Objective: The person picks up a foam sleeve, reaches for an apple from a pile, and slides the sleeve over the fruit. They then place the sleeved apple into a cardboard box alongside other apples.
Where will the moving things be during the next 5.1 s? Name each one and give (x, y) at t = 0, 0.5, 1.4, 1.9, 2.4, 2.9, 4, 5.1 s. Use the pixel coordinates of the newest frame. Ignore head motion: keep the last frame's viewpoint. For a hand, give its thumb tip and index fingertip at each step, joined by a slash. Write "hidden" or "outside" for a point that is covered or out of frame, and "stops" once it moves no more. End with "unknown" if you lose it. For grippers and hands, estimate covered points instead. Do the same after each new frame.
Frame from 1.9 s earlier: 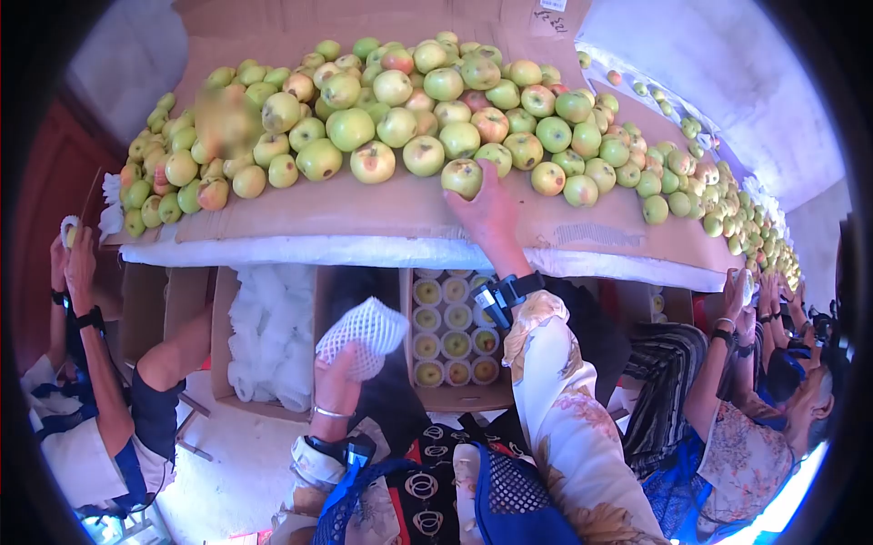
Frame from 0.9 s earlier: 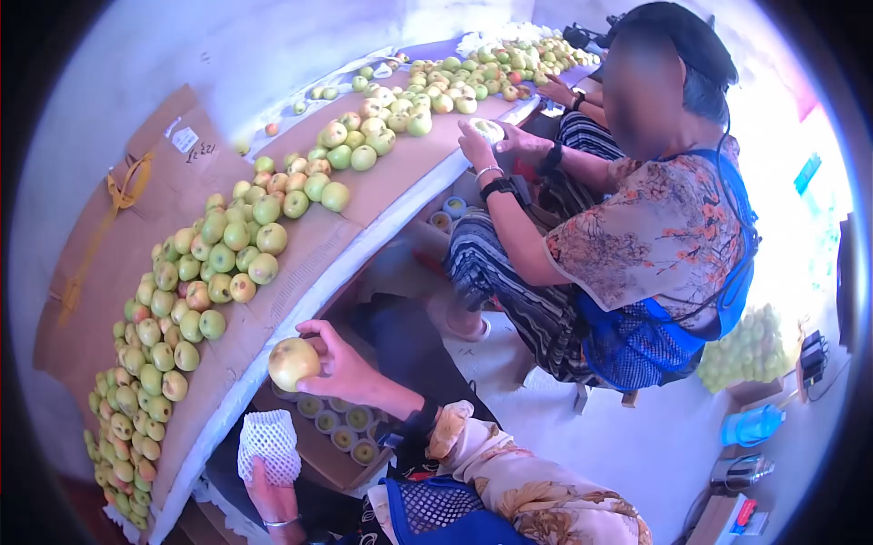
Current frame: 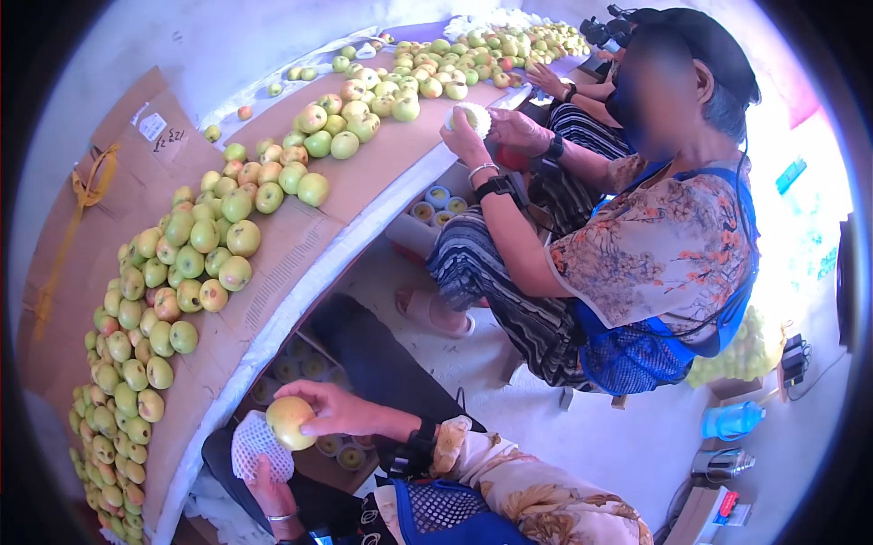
yellow-green apple: (291, 421) (289, 423) (296, 441) (304, 437) (297, 430) (290, 430) (285, 446) (278, 453)
white foam net sleeve: (259, 447) (277, 451) (279, 459) (291, 453) (288, 436) (284, 430) (282, 444) (272, 437)
left hand: (262, 459)/(250, 441) (268, 460)/(266, 438) (267, 469)/(269, 442) (275, 455)/(277, 444) (292, 449)/(273, 426) (305, 445)/(285, 432) (285, 451)/(268, 432) (288, 457)/(250, 443)
right hand: (302, 433)/(277, 396) (297, 428)/(281, 402) (308, 459)/(280, 420) (312, 458)/(294, 418) (305, 448)/(293, 407) (304, 435)/(285, 410) (295, 429)/(290, 422) (293, 461)/(283, 420)

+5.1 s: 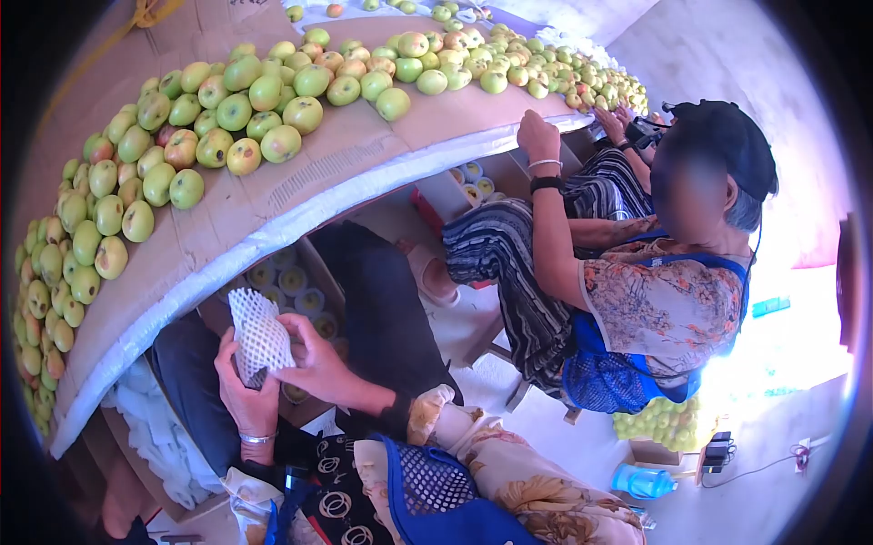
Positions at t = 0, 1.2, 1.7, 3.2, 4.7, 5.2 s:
white foam net sleeve: (259, 337) (263, 341) (284, 367) (276, 357) (262, 376) (270, 343)
left hand: (269, 366)/(231, 335) (288, 384)/(280, 376) (257, 368)/(250, 328) (229, 346)/(250, 327) (222, 349)/(247, 332) (216, 337)/(253, 318)
right hand: (275, 372)/(278, 320) (282, 340)/(269, 319) (285, 373)/(272, 336) (290, 366)/(297, 341) (314, 349)/(312, 335) (291, 348)/(278, 320)

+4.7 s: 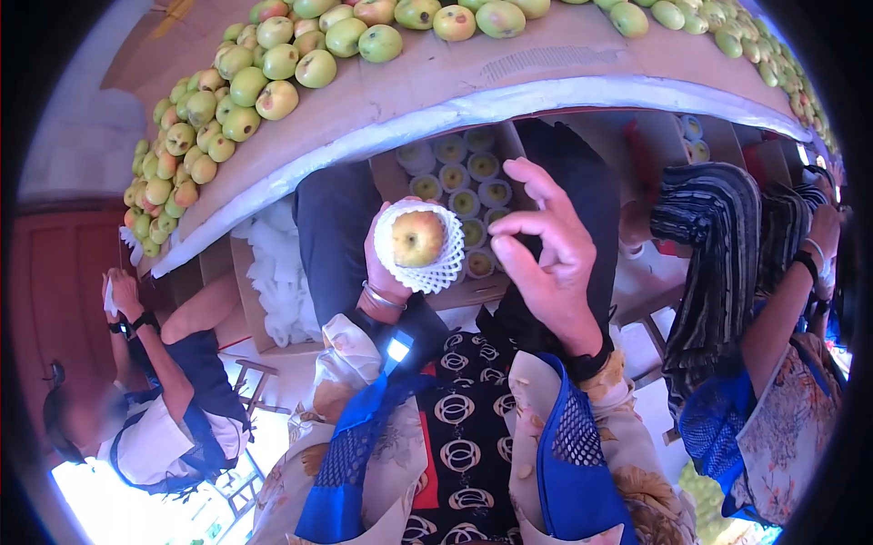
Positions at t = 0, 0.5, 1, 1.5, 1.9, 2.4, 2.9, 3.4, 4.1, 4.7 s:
yellow-green apple: (416, 238) (427, 220) (429, 221) (420, 228) (423, 229) (423, 234) (421, 234) (418, 251) (405, 224) (402, 214)
white foam net sleeve: (417, 249) (440, 218) (440, 218) (431, 225) (433, 225) (431, 228) (414, 233) (413, 248) (403, 231) (401, 224)
left hand: (382, 208)/(418, 198) (380, 194)/(430, 186) (387, 193)/(420, 186) (388, 203)/(414, 196) (389, 203)/(412, 191) (403, 209)/(413, 204) (388, 208)/(412, 203) (390, 220)/(413, 205) (365, 208)/(396, 197) (363, 208)/(394, 188)
right hand: (494, 243)/(499, 226) (462, 231)/(460, 196) (457, 230)/(456, 191) (447, 232)/(447, 190) (447, 235)/(445, 192) (436, 239)/(436, 195) (406, 244)/(417, 199) (423, 250)/(421, 207) (440, 249)/(434, 221) (429, 262)/(434, 247)

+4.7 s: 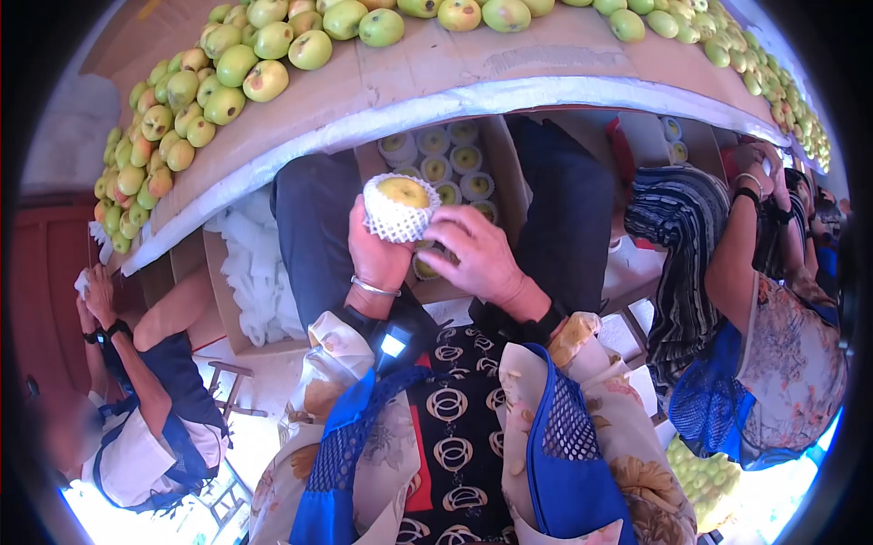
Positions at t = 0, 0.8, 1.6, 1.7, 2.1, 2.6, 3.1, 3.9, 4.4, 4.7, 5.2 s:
yellow-green apple: (401, 203) (435, 221) (411, 226) (409, 226) (406, 229) (394, 235) (390, 233) (399, 221) (403, 244) (426, 172) hidden
white foam net sleeve: (400, 213) (433, 227) (408, 225) (406, 225) (403, 229) (390, 235) (385, 230) (393, 216) (402, 242) (424, 174) hidden
left hand: (361, 196)/(393, 176) (390, 209)/(424, 200) (396, 219)/(404, 203) (392, 215)/(402, 202) (385, 213)/(399, 204) (370, 225)/(389, 217) (367, 215)/(390, 206) (387, 210)/(406, 201) (394, 222)/(403, 218) (335, 224)/(345, 220) (340, 227)/(348, 212)
right hand: (433, 252)/(441, 235) (417, 259)/(455, 179) (441, 197)/(417, 193) (435, 196)/(413, 192) (429, 200)/(409, 198) (414, 207)/(397, 218) (407, 201)/(407, 185) (411, 196)/(396, 204) (404, 237)/(402, 223) (427, 168)/(431, 167) (442, 117)/(449, 119)

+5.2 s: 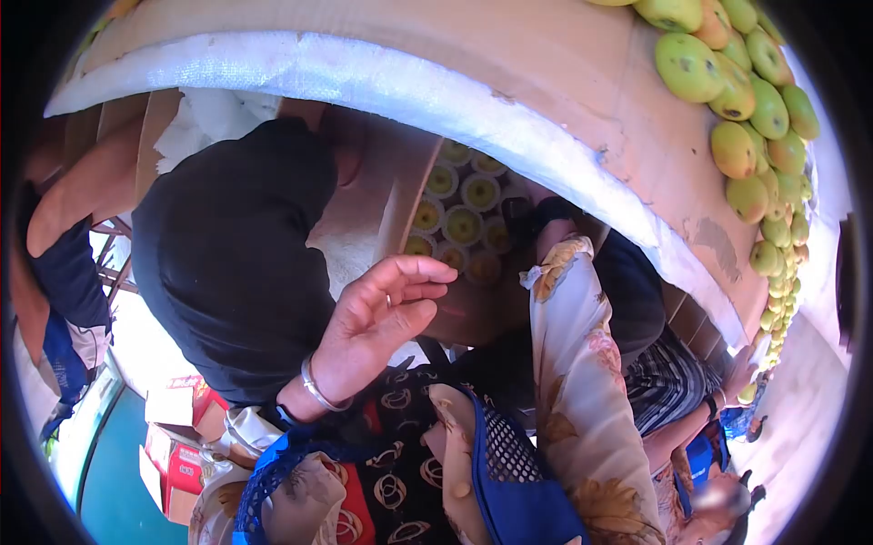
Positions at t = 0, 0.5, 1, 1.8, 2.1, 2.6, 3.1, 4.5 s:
white foam net sleeve: hidden hidden hidden hidden hidden hidden (169, 118) (615, 384)
left hand: (432, 309)/(446, 273) (437, 309)/(450, 274) (446, 310)/(458, 287) (162, 290)/(166, 277) (203, 284)/(193, 267) (200, 143)/(162, 110) (165, 135)/(158, 129) (598, 378)/(616, 362)
right hand: (554, 123)/(553, 125) (554, 112)/(555, 114) (553, 117)/(556, 115) (420, 299)/(416, 280) (466, 249)/(458, 239) (490, 259)/(482, 249) (495, 257)/(489, 246) (617, 394)/(640, 381)

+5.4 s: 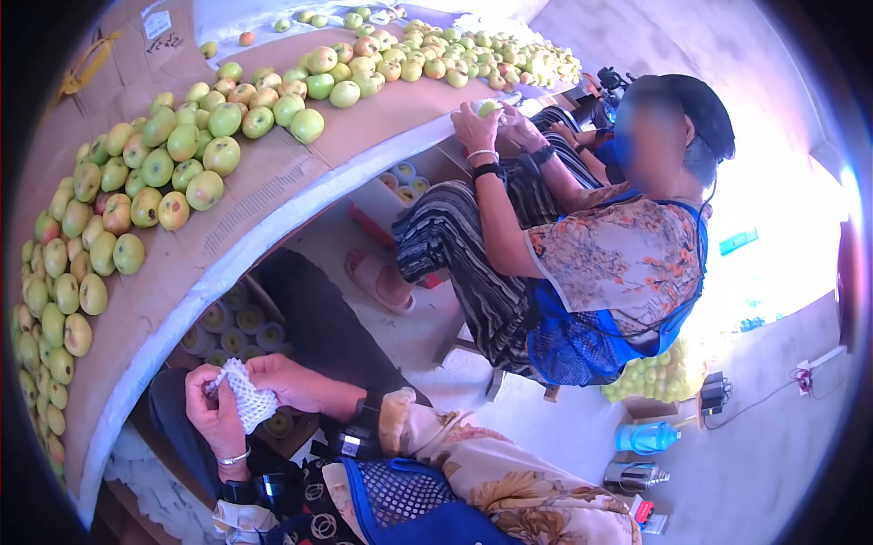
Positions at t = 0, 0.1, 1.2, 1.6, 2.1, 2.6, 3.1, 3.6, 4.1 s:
white foam net sleeve: (244, 394) (241, 395) (249, 352) (249, 348) (236, 361) (230, 378) (213, 381) (204, 375) (200, 377)
green apple: (158, 127) (158, 127) (158, 127) (158, 127) (158, 127) (158, 127) (158, 127) (155, 124) (229, 305)
left hand: (221, 382)/(212, 374) (220, 383)/(209, 369) (269, 380)/(245, 357) (243, 379)/(232, 358) (230, 389)/(198, 361) (221, 383)/(205, 368) (206, 388)/(195, 378) (199, 383)/(188, 371) (178, 387)/(170, 376)
right hand: (243, 381)/(235, 385) (243, 394)/(232, 392) (240, 347)/(245, 332) (249, 333)/(246, 328) (250, 336)/(240, 331) (240, 346)/(240, 346) (169, 182)/(176, 152) (145, 146)/(168, 104) (230, 334)/(232, 262)

